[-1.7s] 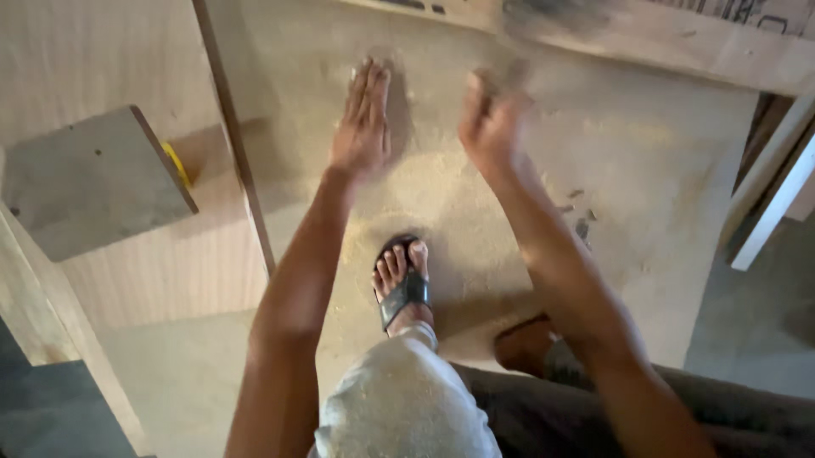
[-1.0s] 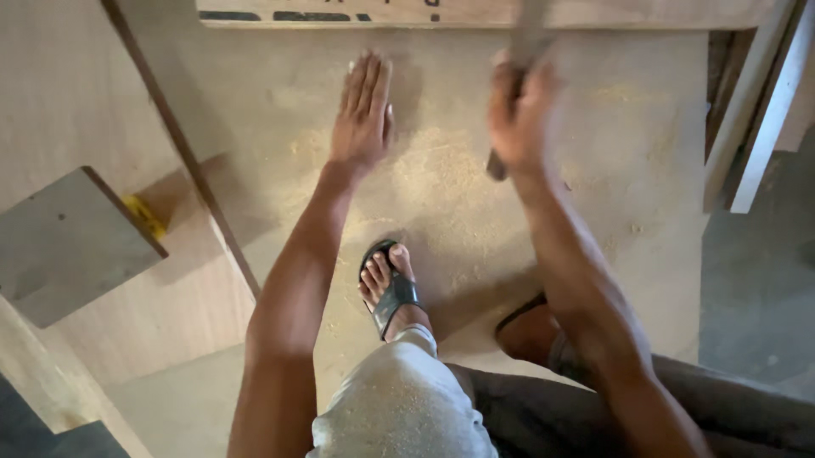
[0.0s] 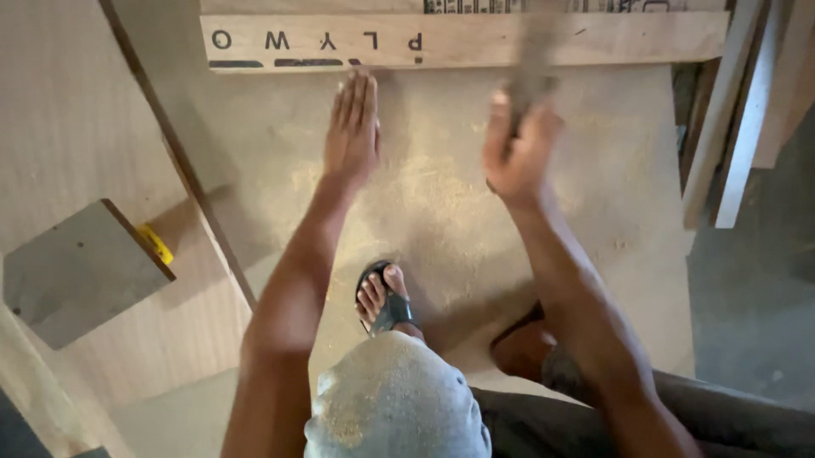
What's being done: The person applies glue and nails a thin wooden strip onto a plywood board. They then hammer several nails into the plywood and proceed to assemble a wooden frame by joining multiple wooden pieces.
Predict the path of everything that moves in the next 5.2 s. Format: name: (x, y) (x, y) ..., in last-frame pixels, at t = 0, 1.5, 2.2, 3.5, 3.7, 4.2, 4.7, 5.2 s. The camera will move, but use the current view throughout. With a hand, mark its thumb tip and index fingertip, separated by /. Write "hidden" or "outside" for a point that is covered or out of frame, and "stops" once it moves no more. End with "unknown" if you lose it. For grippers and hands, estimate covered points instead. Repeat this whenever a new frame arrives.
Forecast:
hammer with wooden handle: (532, 64) (508, 108) (457, 103) (591, 72) (480, 94) (480, 83) (498, 75) (485, 89)
left hand: (368, 115)/(366, 74) (420, 69)/(417, 23) (383, 80)/(378, 45) (405, 146)/(408, 111) (398, 140)/(400, 103) (398, 134)/(400, 95) stops
right hand: (501, 111)/(502, 114) (496, 134)/(496, 138) (460, 132)/(471, 122) (529, 124)/(529, 126) (485, 119)/(489, 120) (481, 114)/(494, 111) (490, 113)/(497, 111) (480, 119)/(490, 118)

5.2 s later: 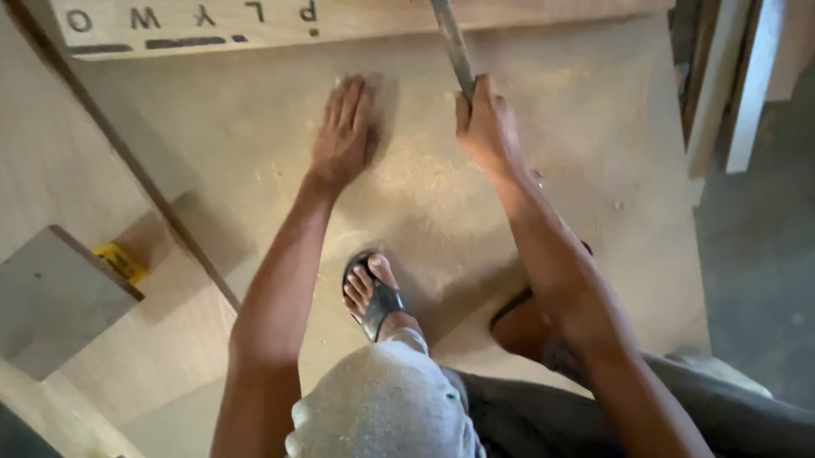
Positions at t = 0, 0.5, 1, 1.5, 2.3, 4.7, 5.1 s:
hammer with wooden handle: (461, 66) (526, 117) (634, 43) (599, 62) (604, 71) (622, 141) (622, 141)
plywood board with nailed edge strip: (363, 15) (363, 15) (363, 15) (363, 15) (363, 15) (370, 42) (373, 67)
left hand: (377, 129)/(369, 87) (412, 57)/outside (436, 88)/(425, 22) (429, 91)/(426, 22) (411, 89)/(415, 60) unknown
right hand: (460, 101)/(472, 98) (511, 135)/(516, 141) (556, 102)/(561, 97) (550, 81)/(546, 90) (560, 97)/(565, 92) (659, 26)/(692, 8) outside

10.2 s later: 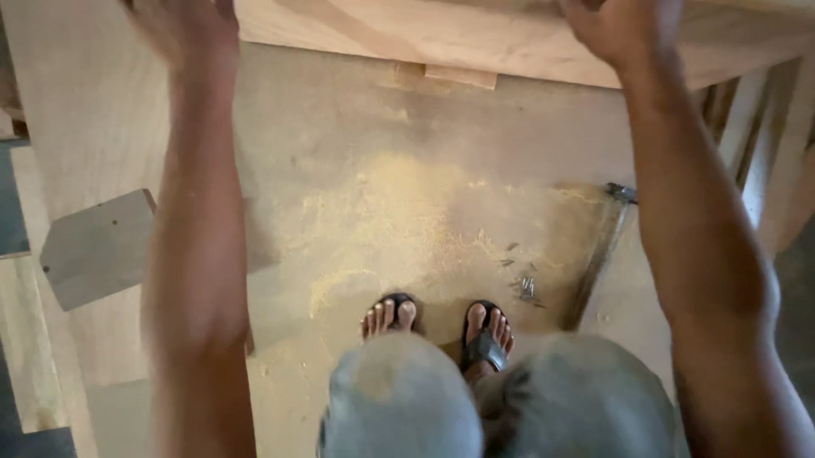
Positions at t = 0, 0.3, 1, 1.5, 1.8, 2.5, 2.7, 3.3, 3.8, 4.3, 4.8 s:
plywood board with nailed edge strip: hidden (462, 58) (456, 32) (462, 41) (472, 42) (481, 66) (472, 67) (473, 70) (474, 75) stops

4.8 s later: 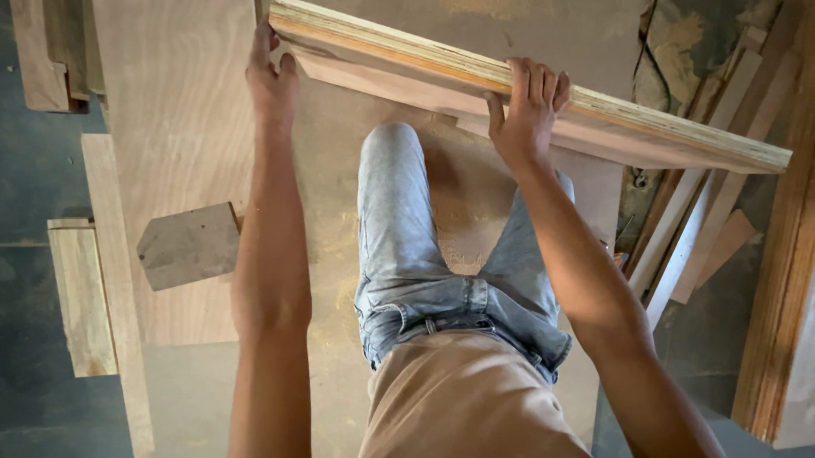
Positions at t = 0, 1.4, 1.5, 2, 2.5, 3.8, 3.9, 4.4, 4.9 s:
plywood board with nailed edge strip: (494, 104) (382, 75) (381, 72) (371, 63) (400, 58) (563, 102) (569, 103) (565, 93) (527, 91)
left hand: (283, 60)/(267, 16) (300, 88)/(281, 60) (296, 88)/(279, 55) (296, 89)/(272, 36) (299, 71)/(269, 22) (563, 124)/(556, 89) (562, 123)/(555, 89) (557, 110)/(559, 75) (564, 110)/(561, 72)
right hand: (489, 96)/(510, 61) (436, 91)/(450, 67) (436, 91)/(449, 67) (432, 88)/(441, 63) (420, 88)/(426, 53) (755, 154)/(764, 141) (754, 154)/(757, 142) (745, 155)/(769, 150) (734, 153)/(759, 146)

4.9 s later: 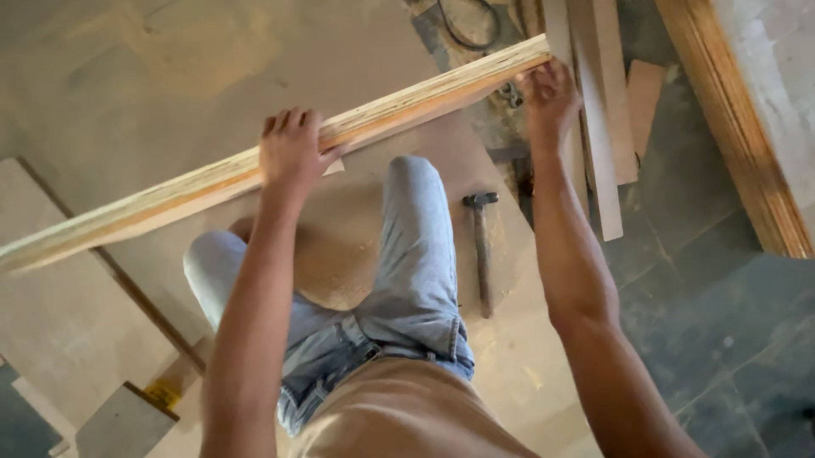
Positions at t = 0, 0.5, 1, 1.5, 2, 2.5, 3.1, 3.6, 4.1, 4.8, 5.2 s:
plywood board with nailed edge strip: (306, 153) (282, 162) (271, 170) (290, 167) (317, 171) (321, 167) (325, 168) (315, 162) (313, 164) (312, 166) (319, 160)
left hand: (345, 147)/(317, 124) (292, 169)/(260, 136) (105, 251)/(56, 243) (139, 219)/(136, 218) (208, 180)/(207, 201) (189, 201)/(216, 204) (189, 193)/(218, 195) (177, 191)/(211, 194) (182, 193)/(211, 188) (183, 189)/(217, 194) (193, 188)/(208, 193)
right hand: (524, 76)/(541, 55) (310, 163)/(287, 127) (296, 161)/(272, 134) (310, 153)/(284, 115) (391, 181)/(387, 162) (423, 128)/(457, 122) (419, 116)/(460, 117) (394, 140)/(397, 136) (339, 154)/(310, 149) (326, 219)/(315, 209) (314, 144)/(325, 150)

